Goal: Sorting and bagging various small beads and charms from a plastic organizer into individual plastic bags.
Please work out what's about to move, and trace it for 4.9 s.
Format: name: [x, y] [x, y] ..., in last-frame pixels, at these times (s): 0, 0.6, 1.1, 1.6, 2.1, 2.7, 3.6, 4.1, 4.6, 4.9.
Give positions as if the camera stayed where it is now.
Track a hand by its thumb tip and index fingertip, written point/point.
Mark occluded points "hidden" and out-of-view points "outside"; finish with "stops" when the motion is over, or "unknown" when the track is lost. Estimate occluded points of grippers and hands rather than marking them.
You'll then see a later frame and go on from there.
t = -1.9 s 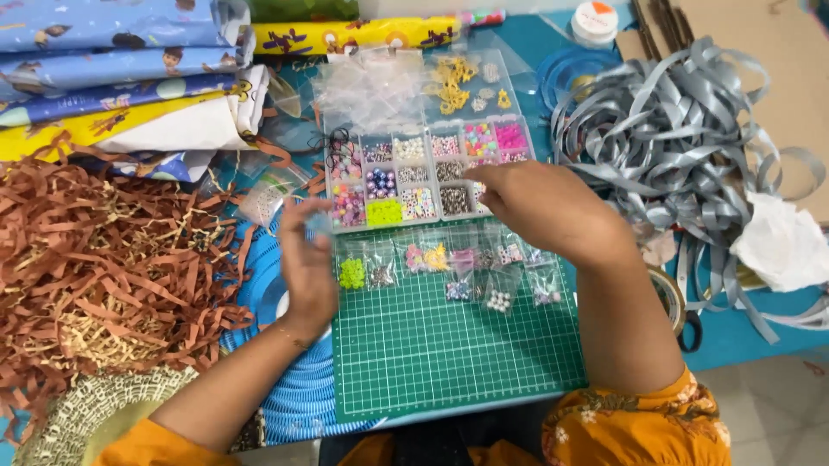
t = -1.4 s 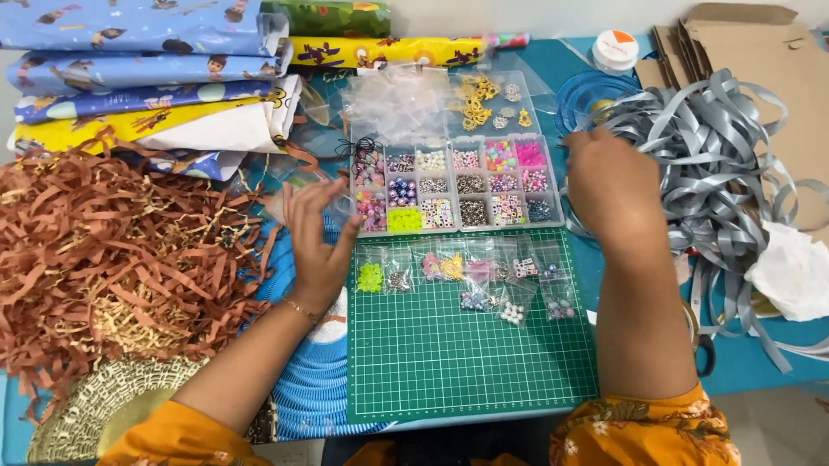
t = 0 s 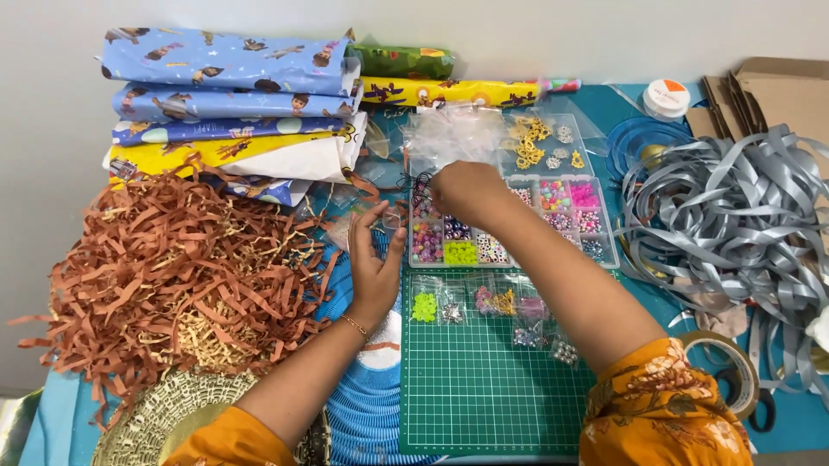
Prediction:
small clear plastic zip bag: [391, 221] [392, 228] [431, 256] [437, 258] [435, 260] [432, 252] [432, 254] [438, 253] stops
left hand: [398, 231]/[387, 206] [402, 237]/[390, 211] [446, 267]/[435, 236] [452, 272]/[442, 240] [453, 270]/[444, 240] [449, 261]/[440, 229] [449, 259]/[441, 226] [456, 264]/[446, 230] stops
right hand: [441, 202]/[446, 204] [435, 203]/[437, 203] [506, 218]/[506, 219] [483, 215]/[491, 215] [488, 210]/[487, 207] [496, 220]/[494, 221] [449, 250]/[446, 246] [448, 244]/[446, 246] [494, 212]/[489, 213] [477, 205]/[473, 207]

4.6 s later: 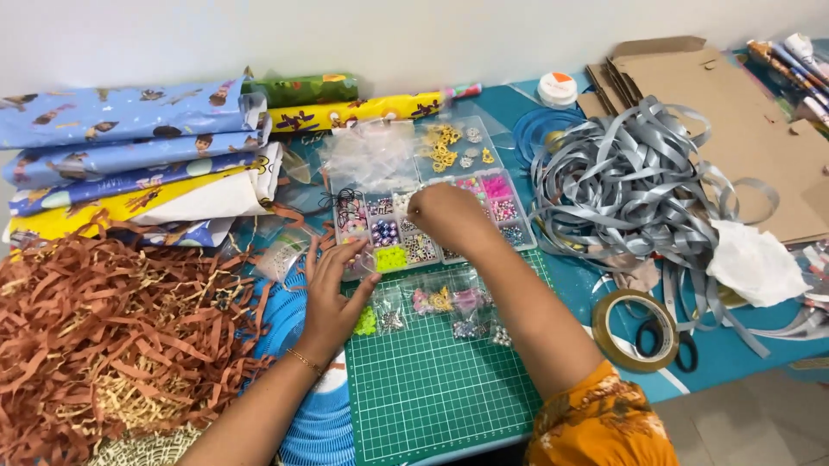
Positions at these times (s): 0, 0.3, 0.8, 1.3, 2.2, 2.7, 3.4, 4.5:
right hand: [417, 218]/[414, 220] [405, 213]/[404, 216] [411, 214]/[406, 214] [410, 214]/[407, 215] [396, 234]/[392, 235] [375, 256]/[375, 259] [366, 250]/[365, 251] [412, 217]/[410, 216]

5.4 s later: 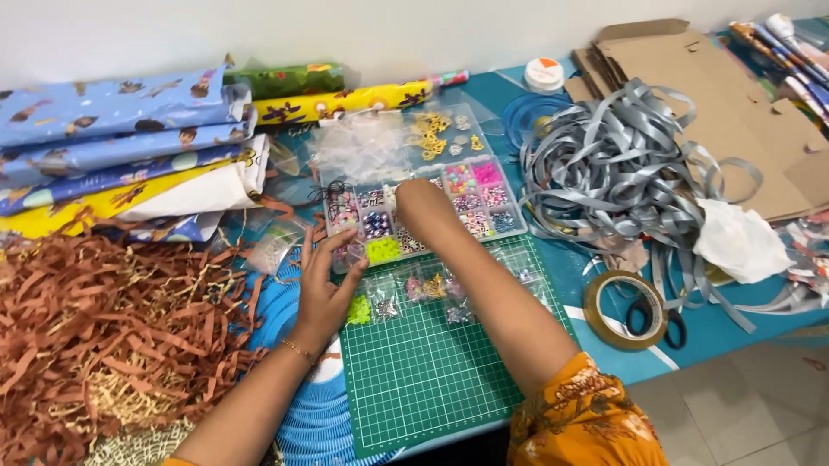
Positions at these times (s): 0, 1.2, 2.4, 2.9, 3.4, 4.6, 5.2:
small clear plastic zip bag: [354, 252] [344, 251] [332, 243] [335, 247] [335, 243] [340, 247] [343, 250]
left hand: [366, 261]/[355, 235] [357, 255]/[345, 229] [342, 253]/[327, 232] [344, 254]/[328, 230] [342, 253]/[329, 232] [349, 257]/[336, 233] [355, 260]/[341, 236]
right hand: [407, 215]/[408, 215] [349, 231]/[340, 227] [405, 209]/[400, 210] [418, 202]/[406, 205] [416, 206]/[406, 208] [421, 222]/[415, 220] [400, 220]/[402, 222]

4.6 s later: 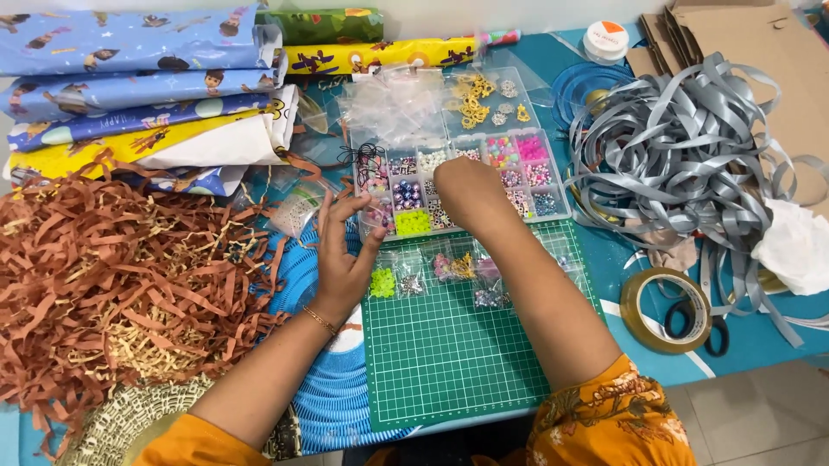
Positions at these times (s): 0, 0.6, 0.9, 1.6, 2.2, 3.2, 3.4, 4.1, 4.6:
right hand: [455, 197]/[448, 194] [433, 193]/[435, 195] [439, 189]/[439, 191] [397, 191]/[386, 187] [384, 214]/[374, 209] [450, 184]/[442, 183] [453, 201]/[448, 200] [441, 193]/[437, 196] [434, 192]/[433, 196]

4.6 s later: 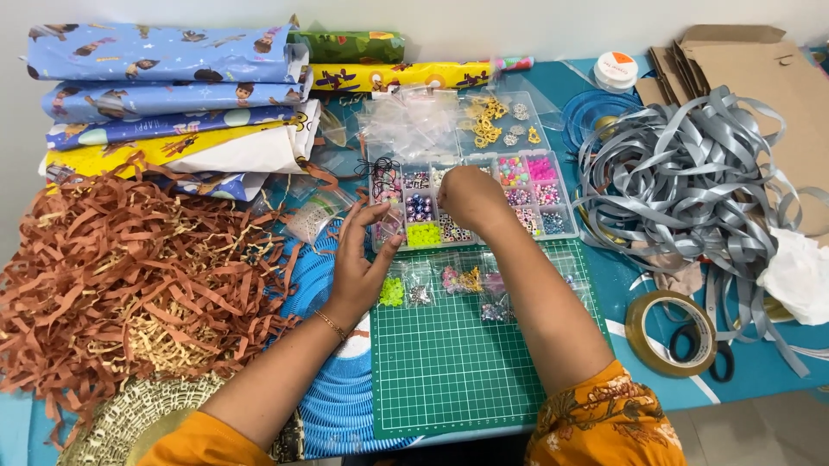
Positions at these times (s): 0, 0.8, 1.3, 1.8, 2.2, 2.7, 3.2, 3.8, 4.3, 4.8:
right hand: [444, 204]/[443, 209] [389, 215]/[381, 212] [388, 218]/[379, 216] [452, 197]/[449, 199] [451, 207]/[449, 212] [437, 204]/[437, 205] [445, 204]/[446, 208] [390, 207]/[384, 205] [397, 216]/[391, 215] [456, 204]/[462, 210]

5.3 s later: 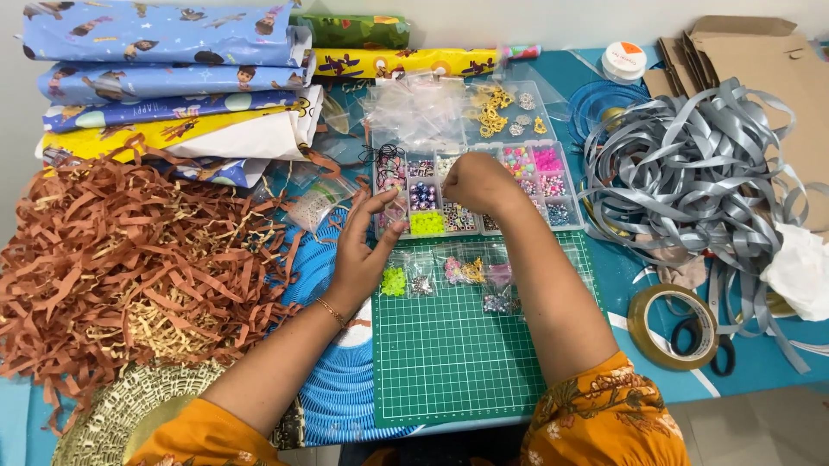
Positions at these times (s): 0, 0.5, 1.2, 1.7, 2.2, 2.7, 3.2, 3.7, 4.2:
small clear plastic zip bag: [392, 212] [392, 211] [390, 214] [390, 215] [392, 214] [382, 207] [373, 210] [372, 213] [383, 215]
left hand: [400, 225]/[396, 194] [396, 222]/[394, 192] [392, 222]/[389, 193] [395, 221]/[392, 190] [396, 223]/[391, 193] [385, 216]/[383, 187] [364, 214]/[377, 184] [349, 204]/[368, 179] [378, 207]/[379, 204]
right hand: [448, 193]/[449, 196] [453, 189]/[454, 195] [395, 201]/[385, 197] [400, 202]/[393, 199] [403, 197]/[391, 193] [462, 187]/[458, 191] [450, 193]/[447, 198] [385, 207]/[386, 192] [394, 206]/[393, 203]

